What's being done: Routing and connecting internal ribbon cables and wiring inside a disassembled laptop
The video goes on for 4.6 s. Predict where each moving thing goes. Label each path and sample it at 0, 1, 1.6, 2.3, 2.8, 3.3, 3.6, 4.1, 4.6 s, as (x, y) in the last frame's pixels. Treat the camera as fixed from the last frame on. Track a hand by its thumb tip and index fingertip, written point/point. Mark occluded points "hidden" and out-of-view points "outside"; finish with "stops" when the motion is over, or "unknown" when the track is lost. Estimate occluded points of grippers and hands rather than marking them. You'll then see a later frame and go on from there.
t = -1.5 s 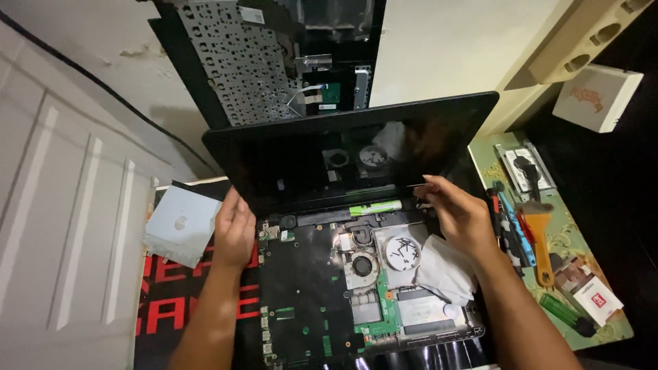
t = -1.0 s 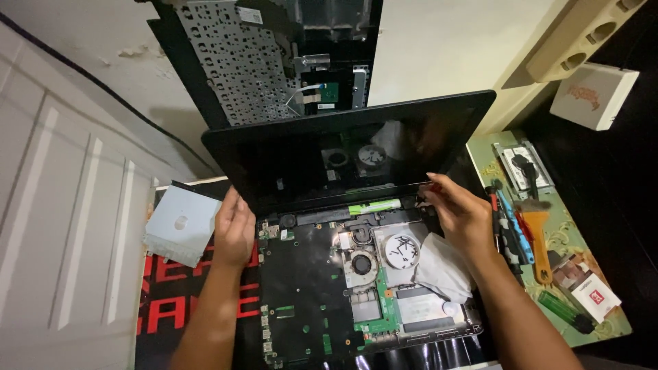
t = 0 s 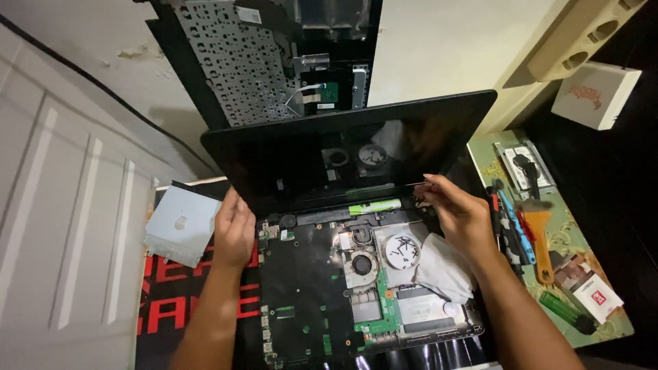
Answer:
small red-handled screwdriver: (428, 191) (427, 193) (430, 193) (428, 191) (427, 191) (439, 185) (489, 171) (449, 199) (431, 213)
left hand: (241, 208)/(240, 185) (242, 208)/(239, 189) (242, 206)/(239, 188) (239, 206)/(238, 188) (236, 204)/(234, 186) (238, 202)/(237, 185) (235, 199)/(233, 187) (216, 207)/(227, 205) (240, 226)/(247, 225)
right hand: (419, 194)/(419, 173) (425, 195)/(423, 177) (423, 196)/(422, 177) (422, 196)/(419, 177) (422, 196)/(420, 176) (437, 192)/(445, 163) (479, 178)/(493, 157) (458, 197)/(465, 189) (302, 252)/(286, 235)

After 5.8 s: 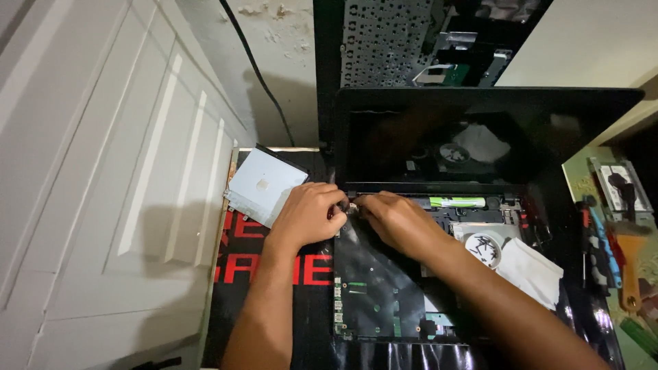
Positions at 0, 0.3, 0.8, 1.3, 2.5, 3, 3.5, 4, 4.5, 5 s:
left hand: (339, 208)/(339, 210) (339, 209)/(340, 210) (339, 210)/(342, 209) (339, 213)/(342, 213) (341, 210)/(348, 207) (341, 210)/(348, 208) (341, 211)/(334, 217) (342, 210)/(343, 212) (346, 214)/(338, 217) (347, 223)/(346, 214)
right hand: (366, 215)/(359, 212) (367, 216)/(362, 217) (368, 218)/(366, 219) (369, 218)/(369, 219) (367, 219)/(370, 216) (367, 216)/(368, 216) (370, 214)/(365, 207) (366, 213)/(360, 196) (368, 214)/(359, 199) (370, 219)/(368, 210)

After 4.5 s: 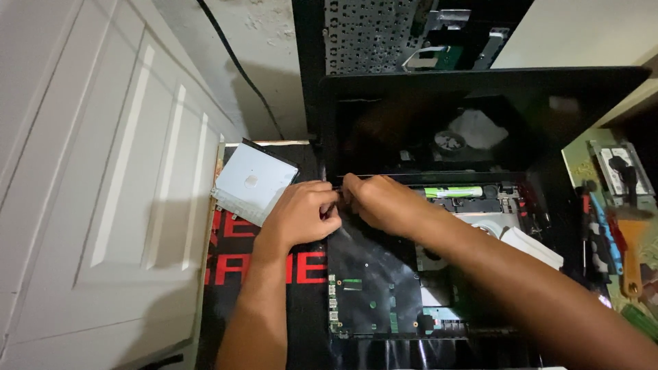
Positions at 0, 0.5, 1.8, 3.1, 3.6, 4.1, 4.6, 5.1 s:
left hand: (336, 210)/(329, 213) (338, 220)/(337, 210) stops
right hand: (359, 209)/(350, 194) (362, 214)/(359, 205) (357, 210)/(348, 189) (359, 213)/(356, 205) (359, 210)/(354, 199) (356, 210)/(354, 207) (357, 212)/(360, 208) (359, 213)/(359, 210)

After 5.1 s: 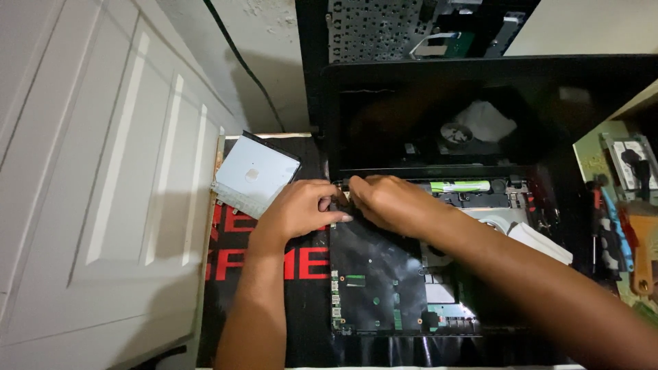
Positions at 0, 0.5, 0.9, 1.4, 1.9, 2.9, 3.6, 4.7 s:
left hand: (342, 219)/(331, 210) (343, 219)/(341, 207) (342, 207)/(345, 199) (341, 202)/(348, 195) (341, 201)/(344, 201) (338, 200)/(343, 202) (339, 199)/(333, 210) (350, 200)/(351, 199)
right hand: (362, 207)/(363, 204) (366, 208)/(366, 194) (364, 205)/(365, 187) (365, 207)/(367, 195) (364, 203)/(370, 199) (361, 198)/(355, 186) (362, 204)/(365, 201) (367, 200)/(368, 195)

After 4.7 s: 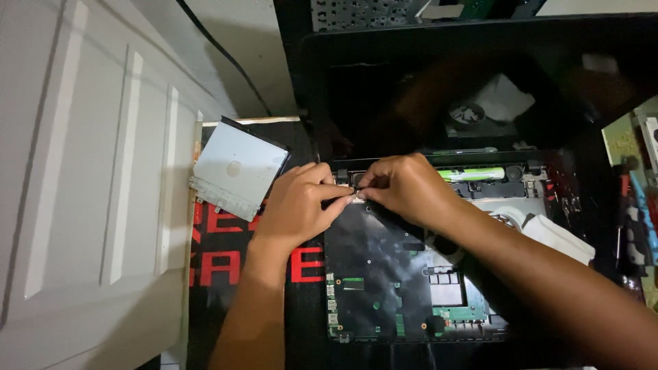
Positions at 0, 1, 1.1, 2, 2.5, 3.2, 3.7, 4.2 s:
black display cable with silver connector: (357, 195) (346, 194) (344, 193) (348, 198) (350, 199) (362, 206) stops
left hand: (345, 197)/(346, 196) (340, 198)/(341, 198) (339, 199)/(341, 197) (332, 209)/(318, 211) (336, 210)/(317, 209) (340, 230)/(341, 200) (344, 231)/(341, 202) (346, 233)/(340, 203)
right hand: (364, 196)/(366, 190) (363, 200)/(355, 192) (361, 201)/(354, 194) (360, 197)/(356, 179) (358, 201)/(349, 177) (390, 209)/(386, 195) (382, 208)/(377, 195) (385, 204)/(374, 188)

